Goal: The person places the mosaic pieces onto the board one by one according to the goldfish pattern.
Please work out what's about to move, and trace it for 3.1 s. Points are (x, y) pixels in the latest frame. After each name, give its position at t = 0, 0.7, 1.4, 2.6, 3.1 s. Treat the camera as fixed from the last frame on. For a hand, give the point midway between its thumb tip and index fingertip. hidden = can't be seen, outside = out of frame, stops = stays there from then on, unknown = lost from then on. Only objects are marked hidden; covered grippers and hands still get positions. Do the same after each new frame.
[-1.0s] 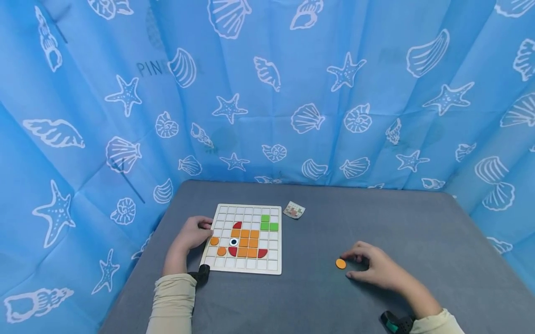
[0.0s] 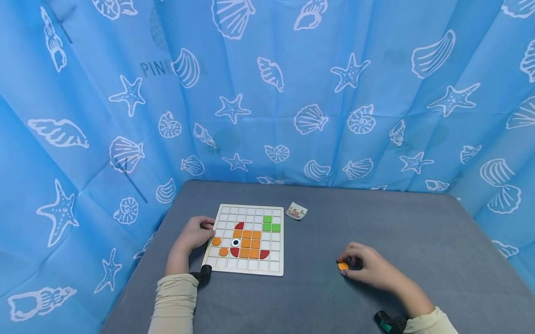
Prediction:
round orange mosaic piece: (343, 266) (314, 252) (246, 228) (221, 225) (221, 225)
right hand: (343, 267) (316, 255) (248, 231) (225, 227) (229, 226)

